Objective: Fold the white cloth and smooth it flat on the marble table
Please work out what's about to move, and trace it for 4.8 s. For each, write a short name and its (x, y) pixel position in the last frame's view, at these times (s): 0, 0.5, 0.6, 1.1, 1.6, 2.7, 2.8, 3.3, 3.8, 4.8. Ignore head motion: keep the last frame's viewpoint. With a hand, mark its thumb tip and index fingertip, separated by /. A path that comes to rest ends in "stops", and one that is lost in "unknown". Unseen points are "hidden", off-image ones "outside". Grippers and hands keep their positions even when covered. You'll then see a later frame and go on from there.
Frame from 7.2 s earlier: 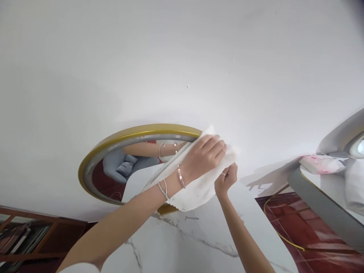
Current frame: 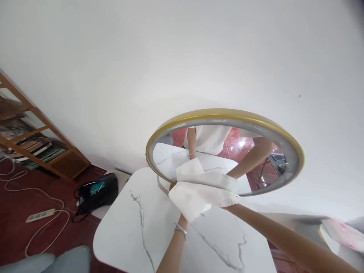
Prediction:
white cloth: hidden hidden (245, 220) (244, 244) (280, 266) (236, 271) (235, 272) outside outside (233, 258)

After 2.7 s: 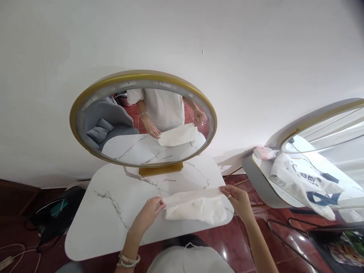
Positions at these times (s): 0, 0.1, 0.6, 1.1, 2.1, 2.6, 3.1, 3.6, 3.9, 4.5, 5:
white cloth: (195, 206) (195, 207) (206, 203) (219, 187) (197, 201) (195, 200) (198, 187) (198, 185) (204, 184) (209, 203) (204, 179)
left hand: (165, 203)/(163, 209) (165, 205)/(163, 212) (163, 193)/(160, 198) (170, 185)/(165, 185) (177, 192)/(176, 183) (183, 175)/(180, 166) (186, 164)/(180, 162) (184, 162)/(183, 165) (197, 162)/(195, 160) (206, 189)/(207, 178) (208, 164)/(205, 156)
right hand: (221, 191)/(219, 191) (221, 190)/(219, 190) (238, 178)/(236, 176) (266, 178)/(266, 176) (214, 188)/(213, 180) (199, 177)/(198, 169) (196, 170)/(196, 161) (187, 166)/(186, 161) (201, 164)/(202, 157) (216, 205)/(218, 191) (207, 179)/(210, 169)

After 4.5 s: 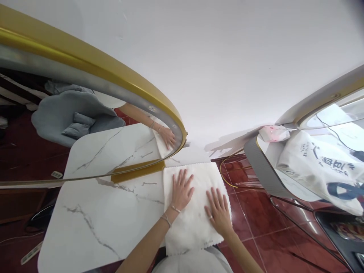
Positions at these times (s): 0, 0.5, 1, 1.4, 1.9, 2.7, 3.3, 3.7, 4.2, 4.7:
white cloth: (196, 206) (193, 175) (194, 198) (186, 203) (181, 207) (133, 218) (104, 216) (99, 207) (87, 238) (91, 215)
left hand: (193, 188)/(194, 175) (198, 157)/(194, 147) (195, 229)/(195, 211) (165, 198)/(162, 190) (163, 177)/(163, 169) (124, 188)/(119, 178) (99, 183)/(94, 176) (90, 176)/(87, 170) (90, 208)/(88, 195) (91, 187)/(93, 177)
right hand: (206, 206)/(207, 192) (196, 176)/(199, 163) (199, 204)/(204, 190) (198, 192)/(201, 180) (188, 185)/(189, 173) (140, 191)/(138, 178) (109, 187)/(115, 175) unknown

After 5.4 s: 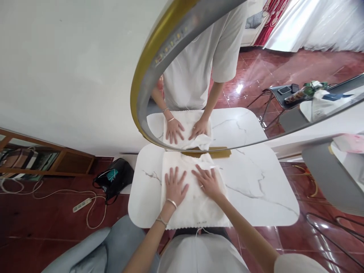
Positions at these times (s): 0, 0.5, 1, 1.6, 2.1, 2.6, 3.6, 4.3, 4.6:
white cloth: (192, 191) (167, 205) (167, 197) (245, 193) (264, 183) (249, 187) (248, 196) (262, 202) (267, 206)
left hand: (186, 184)/(186, 172) (160, 199)/(158, 187) (158, 205)/(154, 192) (233, 186)/(234, 173) (261, 175)/(258, 164) (234, 181)/(235, 170) (218, 161)/(211, 157) (245, 176)/(243, 182) (253, 183)/(246, 186)
right hand: (201, 180)/(193, 171) (163, 205)/(163, 186) (166, 232)/(160, 206) (236, 201)/(236, 187) (262, 187)/(262, 174) (246, 191)/(242, 179) (252, 156)/(245, 151) (254, 161)/(252, 161) (268, 158)/(268, 159)

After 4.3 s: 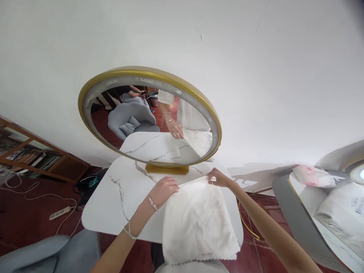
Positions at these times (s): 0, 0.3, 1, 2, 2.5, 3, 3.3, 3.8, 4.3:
white cloth: (198, 221) (192, 221) (193, 177) (182, 127) (145, 107) (191, 127) (189, 144) (182, 159) (178, 108)
left hand: (179, 188)/(177, 194) (168, 190)/(169, 194) (138, 159)/(143, 166) (211, 111)/(209, 108) (125, 76)/(129, 67) (208, 125)/(221, 122) (182, 142)/(185, 148) (175, 156)/(179, 154) (161, 109)/(164, 100)
right hand: (209, 182)/(208, 183) (215, 179)/(218, 181) (250, 156)/(249, 154) (215, 133)/(219, 125) (163, 88)/(163, 75) (219, 136)/(219, 132) (198, 150)/(200, 154) (192, 161)/(192, 164) (199, 111)/(202, 116)

